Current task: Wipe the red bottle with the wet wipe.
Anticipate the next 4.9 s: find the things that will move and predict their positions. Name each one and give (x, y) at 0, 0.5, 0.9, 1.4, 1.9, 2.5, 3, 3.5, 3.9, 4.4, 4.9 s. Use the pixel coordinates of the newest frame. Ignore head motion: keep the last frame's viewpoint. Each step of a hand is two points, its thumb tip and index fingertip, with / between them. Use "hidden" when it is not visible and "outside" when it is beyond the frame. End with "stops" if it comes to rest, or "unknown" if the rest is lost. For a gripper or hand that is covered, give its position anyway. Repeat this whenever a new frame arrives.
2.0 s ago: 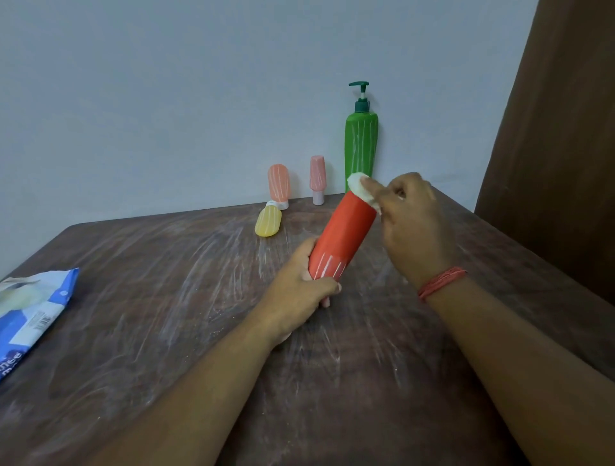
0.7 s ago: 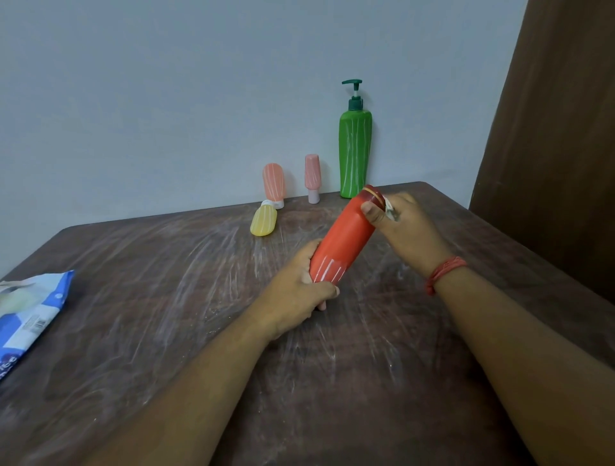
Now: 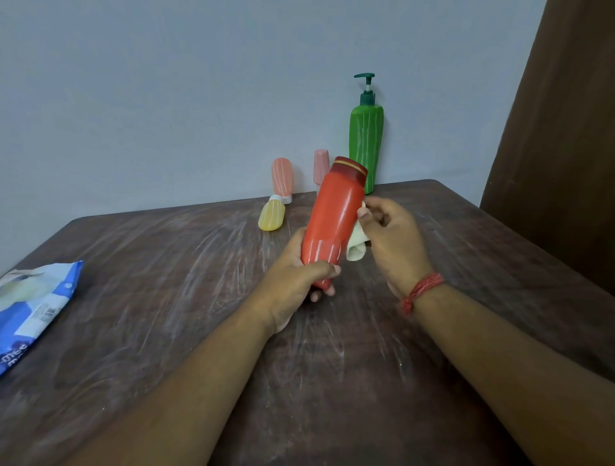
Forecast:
red bottle: (333, 218) (314, 214) (316, 217) (310, 213) (317, 217) (313, 214) (330, 217) (320, 215) (318, 216) (309, 214) (296, 211)
white wet wipe: (357, 239) (336, 218) (335, 222) (326, 239) (334, 233) (333, 238) (360, 215) (343, 223) (328, 216) (323, 227) (313, 239)
left hand: (340, 269)/(328, 227) (325, 261)/(317, 226) (327, 263)/(319, 229) (323, 261)/(317, 228) (327, 264)/(321, 229) (322, 264)/(320, 232) (333, 272)/(331, 243) (329, 258)/(324, 235) (286, 219)/(329, 242) (277, 219)/(316, 232) (271, 219)/(312, 233)
right hand: (361, 207)/(353, 205) (350, 219)/(330, 213) (339, 228)/(335, 213) (326, 236)/(325, 230) (335, 227)/(335, 225) (334, 229)/(338, 225) (360, 209)/(365, 204) (344, 220)/(346, 216) (335, 226)/(333, 221) (325, 230)/(326, 227) (318, 242)/(320, 237)

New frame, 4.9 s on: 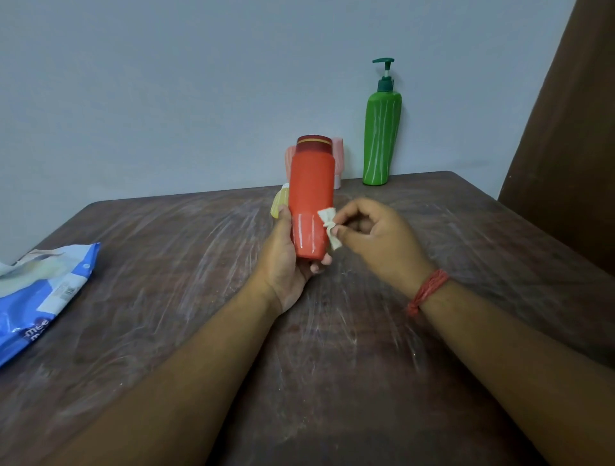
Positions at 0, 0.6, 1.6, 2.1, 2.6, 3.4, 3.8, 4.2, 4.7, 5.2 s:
red bottle: (311, 197) (328, 200) (323, 188) (330, 193) (324, 198) (306, 200) (308, 200) (330, 198) (358, 216) (352, 213)
white wet wipe: (329, 226) (322, 225) (313, 234) (310, 243) (308, 236) (320, 253) (325, 249) (320, 238) (399, 199) (383, 208)
left hand: (287, 205)/(326, 220) (298, 204)/(340, 226) (314, 211)/(329, 205) (307, 208)/(343, 220) (292, 210)/(328, 214) (282, 208)/(320, 219) (287, 204)/(317, 212) (308, 207)/(340, 220) (328, 215)/(353, 227) (320, 213)/(347, 224)
right hand: (333, 229)/(336, 224) (336, 229)/(332, 225) (326, 241)/(312, 233) (326, 249)/(313, 245) (325, 244)/(315, 242) (322, 240)/(323, 233) (331, 234)/(326, 224) (329, 234)/(316, 228) (407, 187)/(410, 178) (388, 199)/(391, 195)

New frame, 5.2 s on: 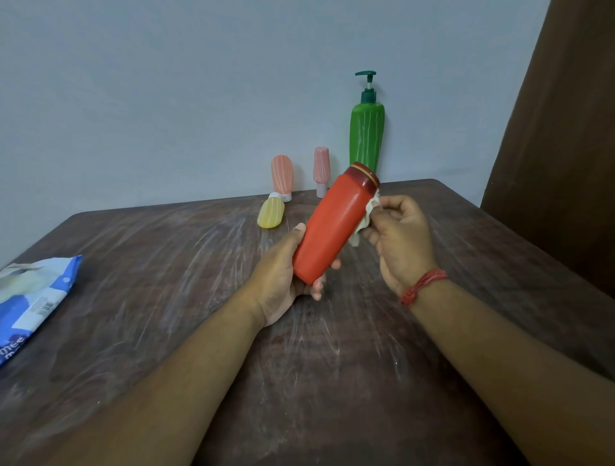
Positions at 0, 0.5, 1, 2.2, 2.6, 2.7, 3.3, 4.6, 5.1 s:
red bottle: (334, 223) (324, 218) (326, 217) (296, 204) (293, 209) (288, 207) (286, 211) (296, 222) (336, 239)
white wet wipe: (365, 217) (344, 233) (348, 228) (301, 274) (312, 279) (312, 271) (285, 254) (315, 258) (371, 221)
left hand: (303, 224)/(330, 234) (296, 221)/(325, 232) (295, 222)/(327, 233) (254, 209)/(298, 215) (257, 214)/(300, 219) (262, 216)/(291, 217) (279, 221)/(304, 236) (293, 218)/(293, 214) (312, 223)/(328, 216)
right hand: (370, 208)/(373, 204) (353, 219)/(354, 216) (352, 215)/(355, 209) (307, 245)/(307, 245) (308, 253)/(316, 246) (311, 246)/(319, 241) (292, 267)/(273, 258) (317, 245)/(315, 242) (376, 200)/(375, 194)

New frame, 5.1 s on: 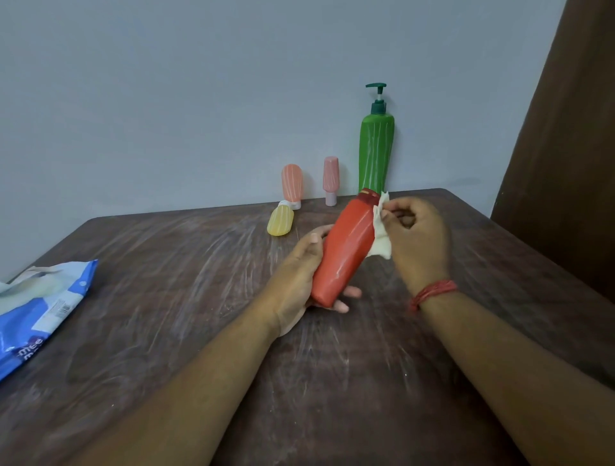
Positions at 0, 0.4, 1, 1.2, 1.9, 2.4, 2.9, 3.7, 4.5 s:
red bottle: (346, 249) (332, 243) (324, 242) (334, 242) (340, 245) (340, 237) (318, 227) (316, 233) (321, 230)
white wet wipe: (381, 232) (356, 222) (331, 225) (347, 209) (355, 207) (315, 236) (296, 261) (319, 243) (303, 259)
left hand: (322, 233)/(337, 225) (312, 230)/(329, 221) (306, 226)/(326, 219) (308, 226)/(331, 220) (311, 230)/(336, 221) (296, 228)/(323, 230) (260, 223)/(315, 236) (273, 222)/(318, 235) (269, 221)/(317, 241)
right hand: (385, 211)/(384, 205) (367, 232)/(354, 205) (332, 246)/(332, 222) (358, 227)/(351, 206) (367, 229)/(352, 206) (331, 268)/(311, 248) (314, 273)/(305, 272) (330, 256)/(325, 248) (319, 273)/(305, 270)

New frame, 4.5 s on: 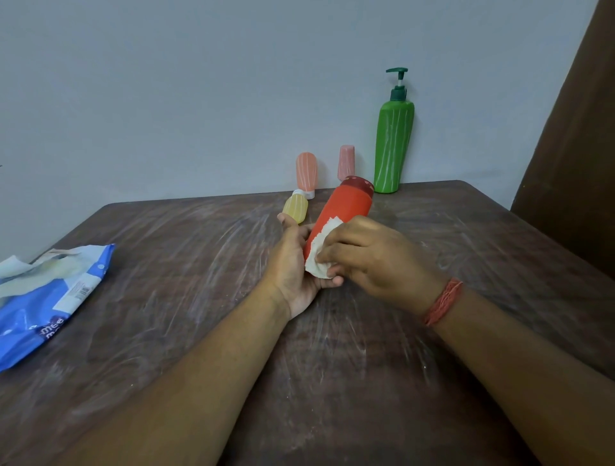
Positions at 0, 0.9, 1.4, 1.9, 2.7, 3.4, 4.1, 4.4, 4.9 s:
red bottle: (338, 219) (358, 230) (346, 218) (339, 221) (360, 231) (349, 218) (320, 213) (320, 212) (338, 225)
white wet wipe: (321, 248) (386, 208) (332, 236) (338, 218) (359, 197) (321, 225) (315, 251) (312, 250) (348, 208)
left hand: (286, 209)/(333, 230) (322, 213)/(352, 227) (296, 207)/(342, 225) (295, 207)/(335, 221) (334, 219)/(355, 222) (288, 211)/(351, 226) (261, 209)/(320, 213) (264, 208)/(320, 215) (299, 207)/(338, 218)
right hand: (337, 262)/(322, 258) (388, 213)/(382, 209) (345, 256)/(332, 252) (364, 244)/(340, 224) (380, 221)/(364, 204) (352, 255)/(324, 246) (342, 260)/(320, 258) (336, 265)/(319, 261) (361, 226)/(351, 209)

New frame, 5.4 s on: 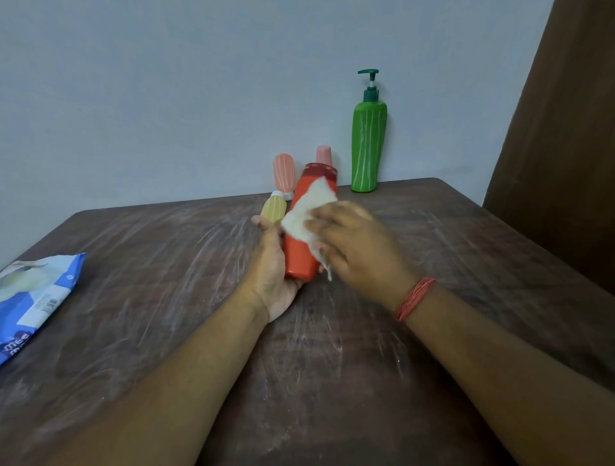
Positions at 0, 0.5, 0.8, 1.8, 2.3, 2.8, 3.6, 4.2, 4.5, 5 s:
red bottle: (308, 223) (323, 238) (321, 219) (347, 242) (346, 246) (350, 254) (322, 218) (292, 209) (289, 207) (306, 211)
white wet wipe: (307, 213) (326, 210) (298, 233) (368, 191) (377, 204) (382, 212) (339, 232) (307, 278) (322, 268) (330, 262)
left hand: (260, 213)/(308, 219) (280, 208)/(330, 224) (266, 208)/(324, 217) (337, 230)/(349, 224) (321, 240)/(338, 244) (322, 235)/(339, 243) (282, 211)/(324, 216) (260, 216)/(302, 220) (267, 216)/(303, 209) (279, 224)/(301, 217)
right hand: (320, 241)/(307, 220) (345, 223)/(331, 210) (311, 264)/(299, 251) (372, 197)/(365, 176) (372, 194)/(366, 194) (389, 179)/(384, 222) (342, 208)/(342, 234) (296, 260)/(294, 257) (309, 241)/(305, 249) (320, 245)/(312, 237)

